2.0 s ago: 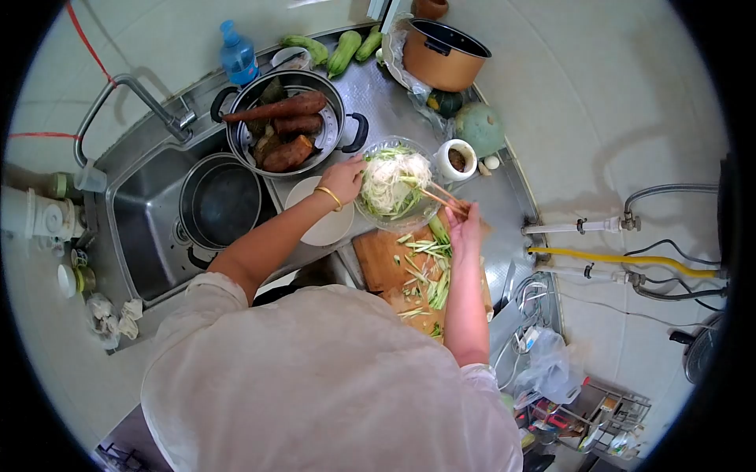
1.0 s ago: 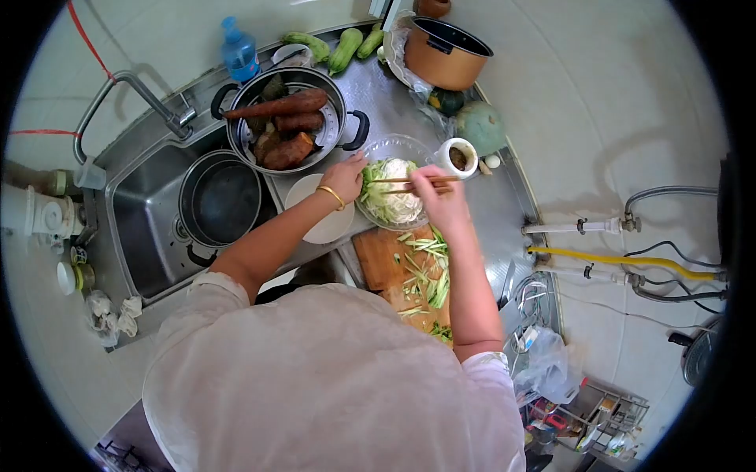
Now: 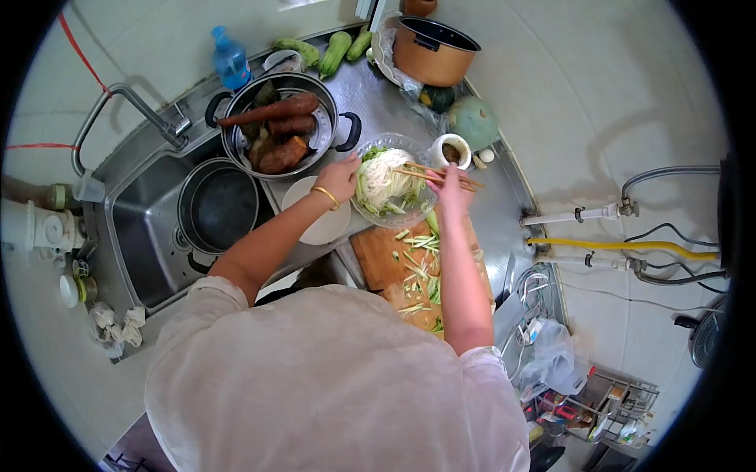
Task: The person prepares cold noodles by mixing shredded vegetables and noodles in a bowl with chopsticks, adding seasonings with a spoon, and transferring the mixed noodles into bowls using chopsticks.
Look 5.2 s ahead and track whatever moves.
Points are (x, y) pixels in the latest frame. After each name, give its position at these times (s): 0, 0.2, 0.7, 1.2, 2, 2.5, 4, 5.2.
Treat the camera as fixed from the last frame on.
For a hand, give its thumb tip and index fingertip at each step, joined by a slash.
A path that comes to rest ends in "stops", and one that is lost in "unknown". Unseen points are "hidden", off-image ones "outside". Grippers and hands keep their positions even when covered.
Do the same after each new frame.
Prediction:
wooden chopsticks: (437, 178) (429, 176) (445, 171) (424, 211) (411, 183) (441, 181) (443, 213) (434, 234)
right hand: (451, 165)/(442, 168) (425, 163)/(421, 169) (450, 160)/(445, 163) (456, 210)/(443, 212) (401, 179)/(401, 182) (444, 172)/(442, 176) (456, 206)/(448, 207) (432, 222)/(427, 226)

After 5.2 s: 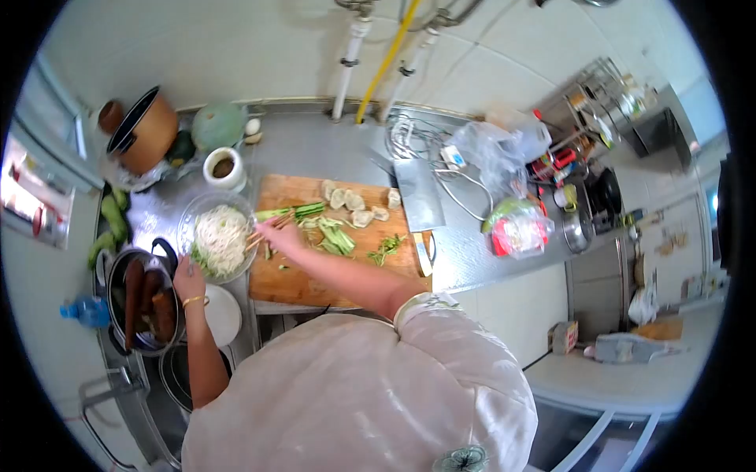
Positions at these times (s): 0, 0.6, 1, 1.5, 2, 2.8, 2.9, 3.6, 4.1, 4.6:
salt jar with yellow-green lid: (566, 197) (566, 197) (566, 197) (567, 196) (564, 200) (380, 251) (331, 273) (258, 287) stops
small white plastic spoon: hidden hidden hidden hidden hidden hidden hidden (256, 261) (260, 282) (261, 282)
left hand: (194, 264)/(186, 256) (264, 249)/(259, 261) (440, 226)/(428, 204) (517, 235)/(510, 217) (512, 264)/(496, 253) (348, 325)/(336, 314) (331, 324)/(321, 314) (283, 296)/(289, 300) (285, 295)/(293, 297) (286, 295)/(295, 297)
right hand: (258, 226)/(261, 231) (440, 234)/(451, 233) (535, 217)/(527, 207) (568, 205)/(568, 207) (566, 206)/(561, 205) (413, 259)/(404, 264) (363, 276)/(357, 283) (288, 275)/(285, 270) (259, 267)/(261, 266) (264, 267)/(266, 267)

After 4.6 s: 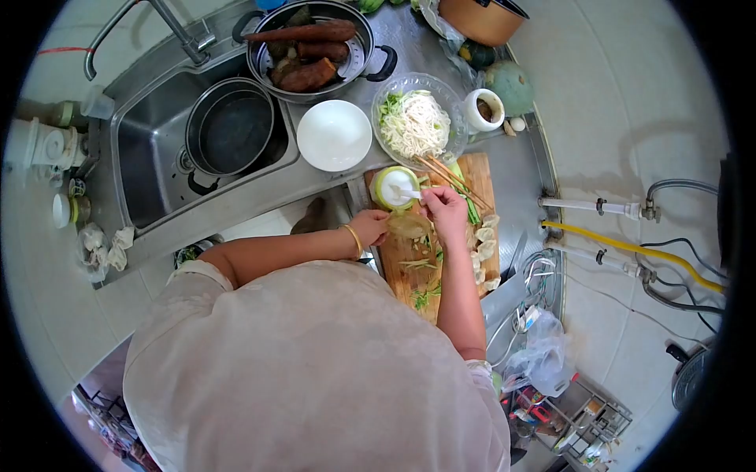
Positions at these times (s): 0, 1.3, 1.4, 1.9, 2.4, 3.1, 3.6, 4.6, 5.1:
wooden chopsticks: (451, 181) (451, 181) (451, 181) (451, 181) (451, 181) (451, 181) (451, 181) (451, 181) (443, 149)
salt jar with yellow-green lid: (395, 189) (396, 191) (396, 190) (395, 190) (410, 195) (503, 361) (495, 427) hidden hidden
small white plastic spoon: (408, 192) (475, 135) (474, 141) (415, 194) (431, 196) hidden hidden hidden hidden
left hand: (394, 220)/(394, 229) (393, 213)/(396, 225) (394, 214)/(396, 228) (396, 216)/(394, 228) (399, 221)/(392, 233) (410, 250)/(411, 259) (442, 301)/(437, 303) (378, 195)/(382, 195) (369, 139)/(369, 91)
right hand: (426, 193)/(426, 194) (498, 149)/(495, 152) (497, 156)/(495, 160) (436, 195)/(430, 197) (399, 223)/(390, 227) (476, 374)/(468, 372) (491, 430)/(489, 429) (516, 320)/(523, 310) (435, 139)/(433, 137)

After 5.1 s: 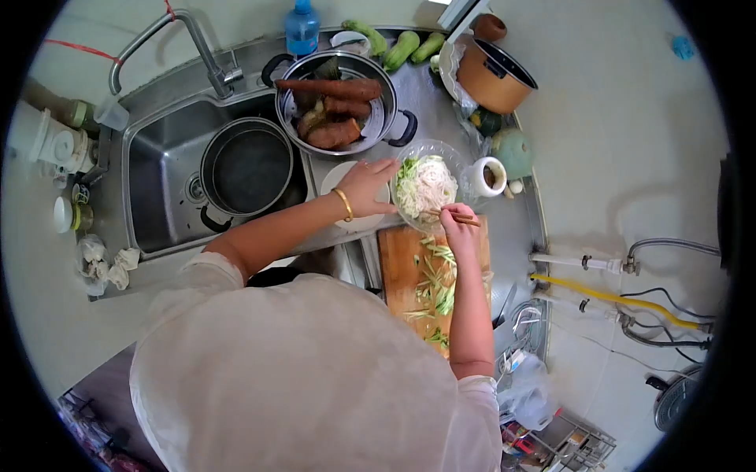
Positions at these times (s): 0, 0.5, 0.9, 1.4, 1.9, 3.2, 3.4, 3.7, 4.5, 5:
wooden chopsticks: (452, 217) (471, 226) (462, 193) hidden hidden (450, 209) (479, 187) (479, 219) (469, 206) (469, 206)
noodles with shredded cucumber: (425, 186) (423, 185) (419, 185) (430, 195) (435, 202) (436, 184) (433, 184) stops
small clear plastic bag: (455, 77) (455, 77) (455, 77) (455, 77) (455, 77) (455, 77) (455, 77) (455, 77) (458, 57) (457, 49)
left hand: (392, 207)/(396, 162) (394, 210)/(407, 160) (393, 207)/(408, 157) (393, 208)/(413, 159) (388, 204)/(414, 158) (396, 208)/(412, 157) (396, 208)/(411, 157) (397, 209)/(411, 157) (458, 83)/(455, 78) (457, 82)/(451, 70)
right hand: (448, 209)/(445, 207) (483, 221)/(474, 218) (461, 181)/(454, 181) (459, 194)/(461, 196) (494, 174)/(488, 176) (441, 201)/(442, 197) (479, 181)/(476, 180) (491, 210)/(481, 211) (466, 200)/(466, 215) (498, 82)/(508, 79)

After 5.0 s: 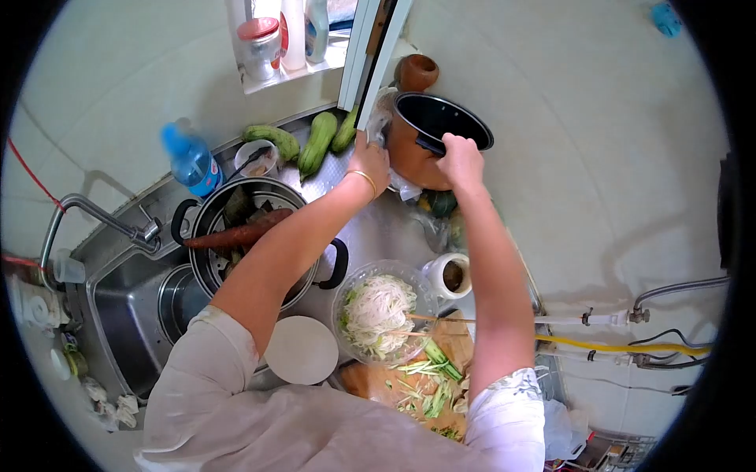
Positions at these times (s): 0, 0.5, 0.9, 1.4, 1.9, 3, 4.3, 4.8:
orange pot with black interior: (435, 139) (499, 165) (509, 188) (485, 178) (454, 148) (446, 153) stops
small clear plastic bag: (380, 122) (400, 159) (412, 155) (389, 161) stops
metal spoon: hidden hidden (388, 208) (376, 174) (385, 180) (223, 376) (474, 306) (465, 291)
left hand: (386, 174)/(376, 159) (380, 173)/(379, 166) (413, 129)/(407, 109) (395, 217)/(394, 215) (382, 200)/(393, 194) (240, 421)/(235, 392) (348, 364)/(348, 350) (337, 362)/(340, 353)
right hand: (437, 160)/(449, 151) (513, 219)/(532, 211) (523, 247)/(544, 243) (496, 231)/(517, 222) (462, 179)/(468, 168) (204, 316)/(213, 319) (493, 319)/(497, 318) (484, 297)/(479, 303)

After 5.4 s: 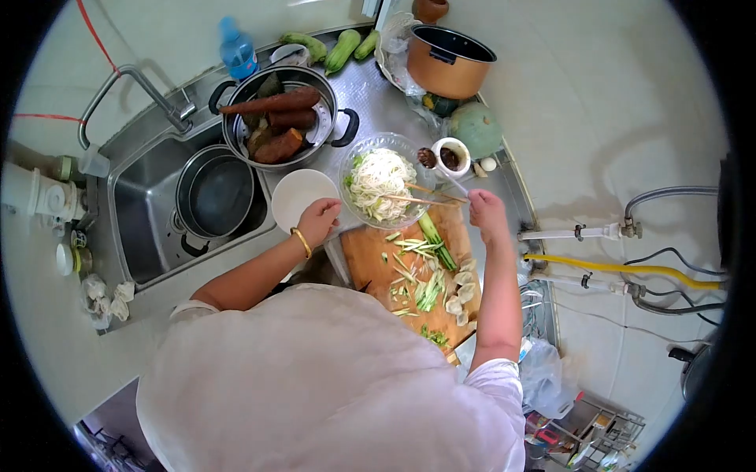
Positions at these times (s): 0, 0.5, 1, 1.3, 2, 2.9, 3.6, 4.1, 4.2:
metal spoon: (443, 172) (464, 168) (461, 170) (463, 173) (471, 166) (453, 174) (466, 168) (461, 173) (462, 173)
right hand: (472, 192)/(469, 200) (484, 185)/(484, 186) (474, 181)/(471, 186) (480, 187)/(474, 193) (486, 183)/(487, 187) (479, 194)/(474, 201) (483, 178)/(483, 184) (477, 184)/(473, 190) (478, 186)/(473, 191)

